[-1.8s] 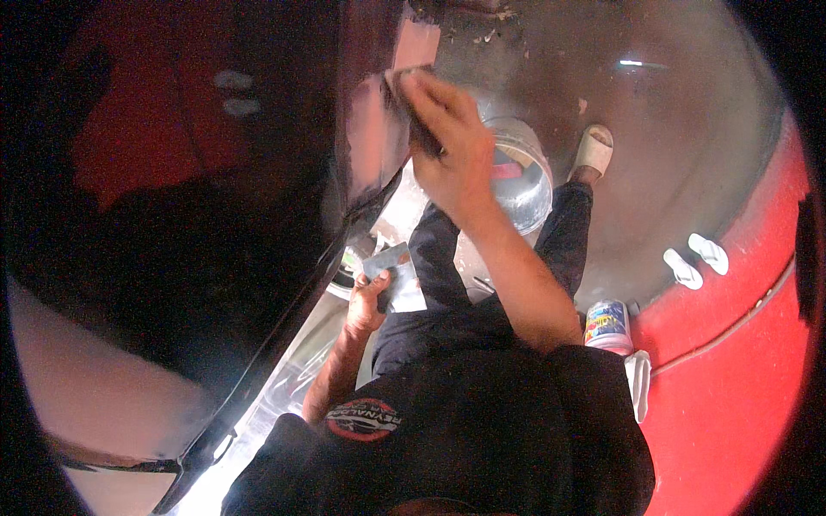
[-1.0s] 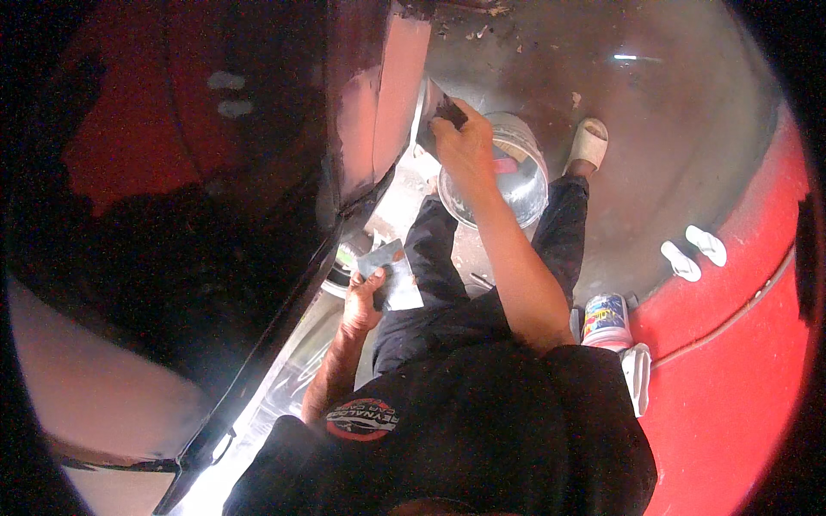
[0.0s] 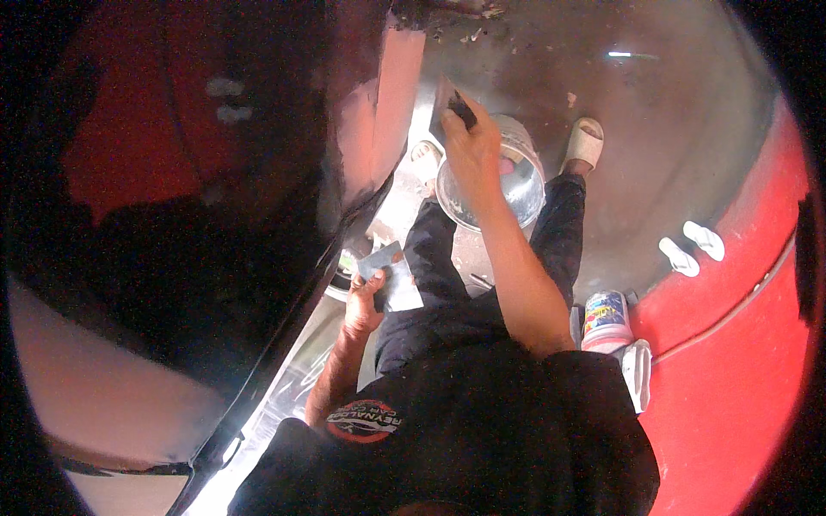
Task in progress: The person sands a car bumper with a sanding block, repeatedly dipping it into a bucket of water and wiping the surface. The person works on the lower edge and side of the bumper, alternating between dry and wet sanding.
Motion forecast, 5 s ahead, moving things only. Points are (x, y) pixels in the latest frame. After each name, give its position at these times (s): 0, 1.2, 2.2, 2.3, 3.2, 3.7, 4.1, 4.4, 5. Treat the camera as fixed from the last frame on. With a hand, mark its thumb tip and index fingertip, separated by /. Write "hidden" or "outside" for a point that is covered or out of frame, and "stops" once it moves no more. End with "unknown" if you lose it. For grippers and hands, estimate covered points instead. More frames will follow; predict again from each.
dark metal filler spreader: (450, 110) (430, 50) (431, 110) (419, 119) (465, 286) (494, 257) (410, 56) (421, 197) (654, 341)
shiny rectangular metal spreader plate: (391, 276) (391, 276) (396, 273) (397, 274) (417, 247) (394, 246) (395, 276) (376, 256) (548, 240)
left hand: (380, 272)/(383, 261) (381, 273)/(384, 264) (386, 270)/(387, 260) (387, 270)/(389, 257) (413, 256)/(411, 237) (382, 252)/(395, 225) (364, 270)/(391, 245) (339, 257)/(365, 227) (534, 243)/(516, 196)
right hand: (450, 116)/(451, 92) (430, 71)/(429, 37) (427, 117)/(421, 96) (413, 137)/(411, 101) (469, 314)/(442, 290) (503, 264)/(481, 241) (425, 83)/(414, 33) (452, 196)/(424, 159) (641, 371)/(637, 379)

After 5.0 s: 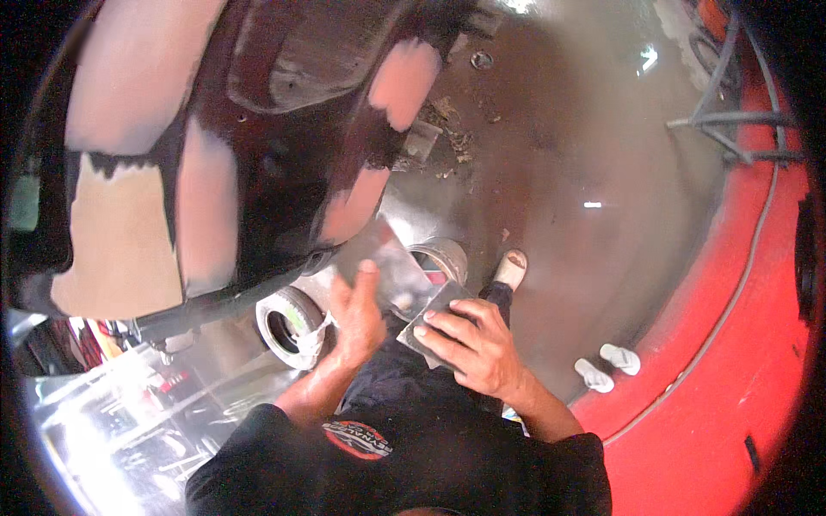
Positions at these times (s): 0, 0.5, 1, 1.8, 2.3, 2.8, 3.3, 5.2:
dark metal filler spreader: (436, 326) (432, 317) (315, 387) (390, 331) (359, 271) (292, 239) (227, 240) (237, 260)
shiny rectangular metal spreader plate: (385, 268) (396, 303) (318, 338) (317, 357) (366, 360) (362, 375) (367, 373) (372, 379)
left hand: (373, 262)/(377, 250) (369, 303)/(384, 285) (303, 332)/(317, 320) (305, 357)/(313, 347) (353, 362)/(358, 357) (352, 372)/(358, 367) (357, 372)/(364, 369) (363, 378)/(370, 375)
right hand: (439, 355)/(417, 337) (444, 346)/(416, 314) (342, 413)/(302, 399) (403, 339)/(390, 304) (395, 247)/(343, 226) (306, 264)/(281, 196) (245, 269)/(218, 262) (255, 283)/(223, 273)

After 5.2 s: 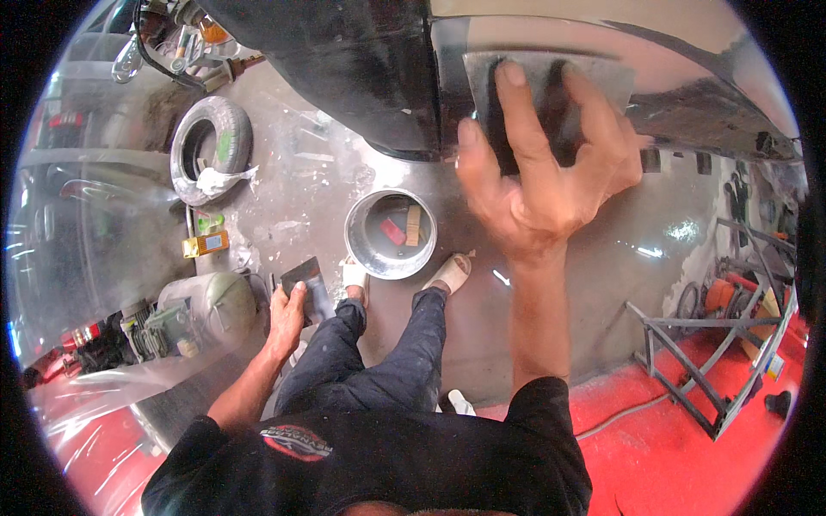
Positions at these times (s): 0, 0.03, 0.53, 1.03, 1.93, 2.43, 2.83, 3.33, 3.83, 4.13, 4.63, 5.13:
dark metal filler spreader: (545, 106) (544, 98) (528, 78) (580, 80) (565, 104) (545, 83) (423, 269) (461, 271) (633, 96) (627, 83) (627, 90) (624, 61)
shiny rectangular metal spreader plate: (306, 292) (305, 290) (306, 281) (310, 280) (312, 278) (312, 277) (369, 221) (423, 213) (374, 261) (370, 264) stops
left hand: (300, 284)/(304, 283) (300, 283)/(303, 282) (302, 275)/(304, 276) (304, 271)/(307, 272) (306, 270)/(308, 271) (306, 269)/(311, 270) (359, 213)/(371, 199) (404, 212)/(411, 189) (366, 255)/(366, 239) (362, 254)/(366, 241) stops
right hand: (473, 128)/(497, 75) (472, 123)/(497, 68) (457, 100)/(471, 47) (498, 90)/(544, 48) (497, 121)/(527, 76) (480, 100)/(502, 52) (400, 345)/(392, 304) (445, 313)/(443, 274) (573, 94)/(621, 64) (565, 77)/(604, 46) (575, 84)/(610, 52) (571, 67)/(606, 38)

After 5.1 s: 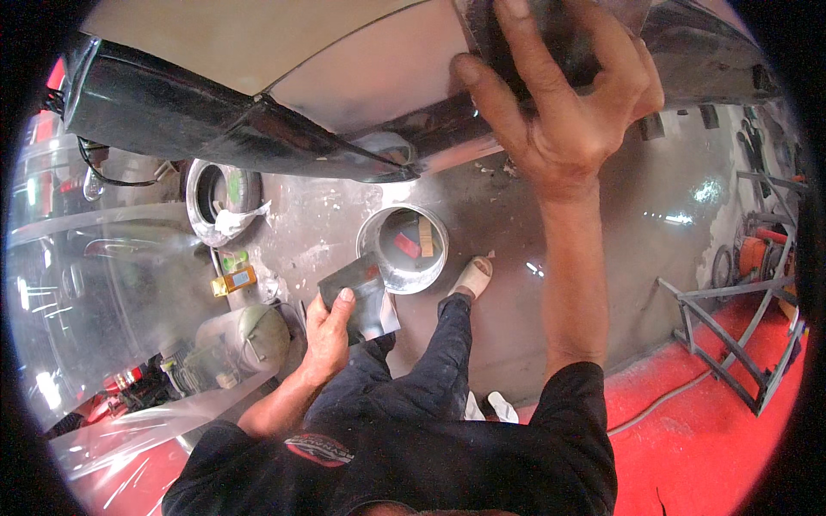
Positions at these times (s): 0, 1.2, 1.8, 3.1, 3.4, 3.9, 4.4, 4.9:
dark metal filler spreader: (549, 32) (614, 79) (613, 27) (572, 35) (560, 37) (640, 54) (614, 89) (518, 275)
shiny rectangular metal spreader plate: (359, 299) (361, 296) (366, 292) (372, 286) (372, 289) (377, 287) (385, 280) (395, 264)
left hand: (347, 291)/(356, 280) (350, 288)/(354, 279) (358, 284)/(363, 276) (364, 279)/(368, 272) (363, 280)/(369, 274) (368, 279)/(373, 271) (365, 270)/(371, 258) (382, 248)/(398, 230)
right hand: (494, 62)/(510, 14) (546, 93)/(584, 44) outside (491, 69)/(536, 9) (489, 76)/(522, 15) (582, 61)/(622, 19) (564, 125)/(594, 73) (490, 311)/(499, 275)

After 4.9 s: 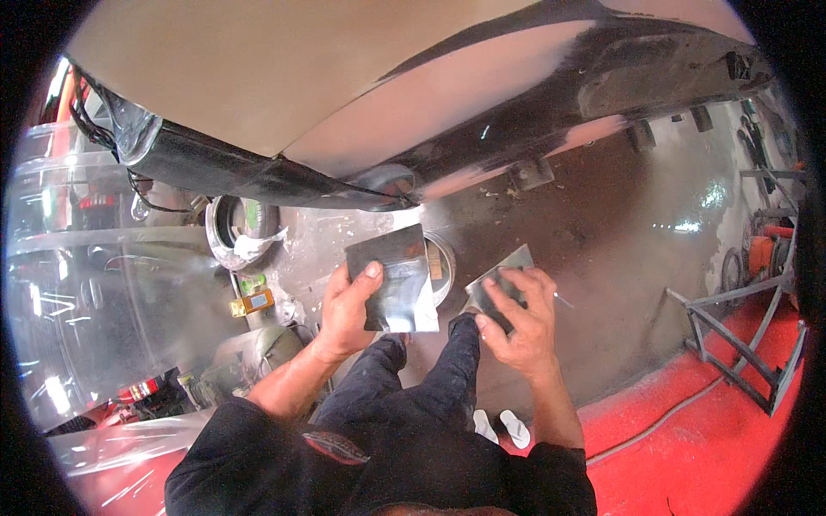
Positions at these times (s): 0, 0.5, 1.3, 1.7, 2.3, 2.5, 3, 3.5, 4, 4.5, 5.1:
dark metal filler spreader: (503, 288) (531, 235) (517, 120) (384, 180) (586, 99) (588, 86) (441, 130) (359, 180) (349, 284) (397, 319) (416, 177)
shiny rectangular metal spreader plate: (392, 280) (321, 285) (314, 299) (306, 300) (305, 304) (304, 305) (306, 306) (303, 305) (314, 299) (345, 299) (305, 313)
left hand: (380, 266)/(395, 251) (306, 279)/(316, 275) (304, 292)/(315, 285) (295, 292)/(304, 287) (292, 296)/(302, 291) (291, 298)/(302, 293) (295, 298)/(304, 292) (291, 299)/(294, 292) (295, 287)/(303, 274) (331, 299)/(337, 285) (293, 303)/(302, 297)
right hand: (480, 322)/(486, 288) (554, 258)/(551, 216) (496, 134)/(524, 76) (368, 199)/(388, 150) (573, 116)/(609, 70) (571, 100)/(606, 48) (429, 146)/(450, 73) (361, 196)/(345, 138) (348, 329)/(322, 302) (402, 350)/(375, 328) (411, 191)/(426, 143)

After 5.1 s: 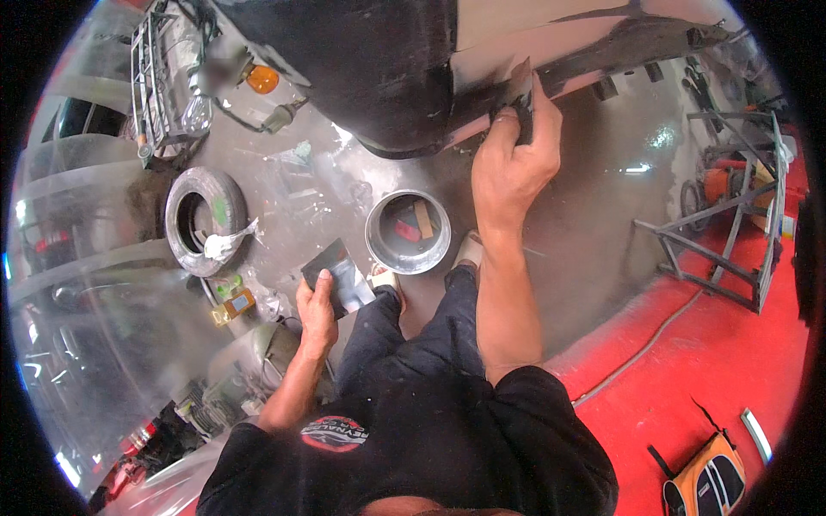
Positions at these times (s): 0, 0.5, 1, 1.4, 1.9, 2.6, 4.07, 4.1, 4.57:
dark metal filler spreader: (519, 101) (530, 92) (515, 70) (508, 92) (523, 86) (511, 72) (571, 62) (563, 65) (448, 152)
shiny rectangular metal spreader plate: (338, 279) (320, 283) (330, 284) (329, 281) (330, 280) (329, 281) (328, 272) (328, 273) (327, 246)
left hand: (325, 270)/(330, 263) (308, 274)/(310, 268) (319, 277)/(322, 271) (318, 276)/(323, 271) (319, 274)/(321, 268) (318, 275)/(322, 270) (316, 265)/(318, 257) (315, 266)/(318, 258) (300, 244)/(308, 225)
right hand: (513, 112)/(530, 75) (514, 123)/(504, 81) (495, 86)/(478, 58) (484, 118)/(472, 87) (496, 109)/(479, 83) (487, 90)/(466, 63) (560, 71)/(583, 35) (552, 75)/(575, 37) (447, 170)/(459, 125)

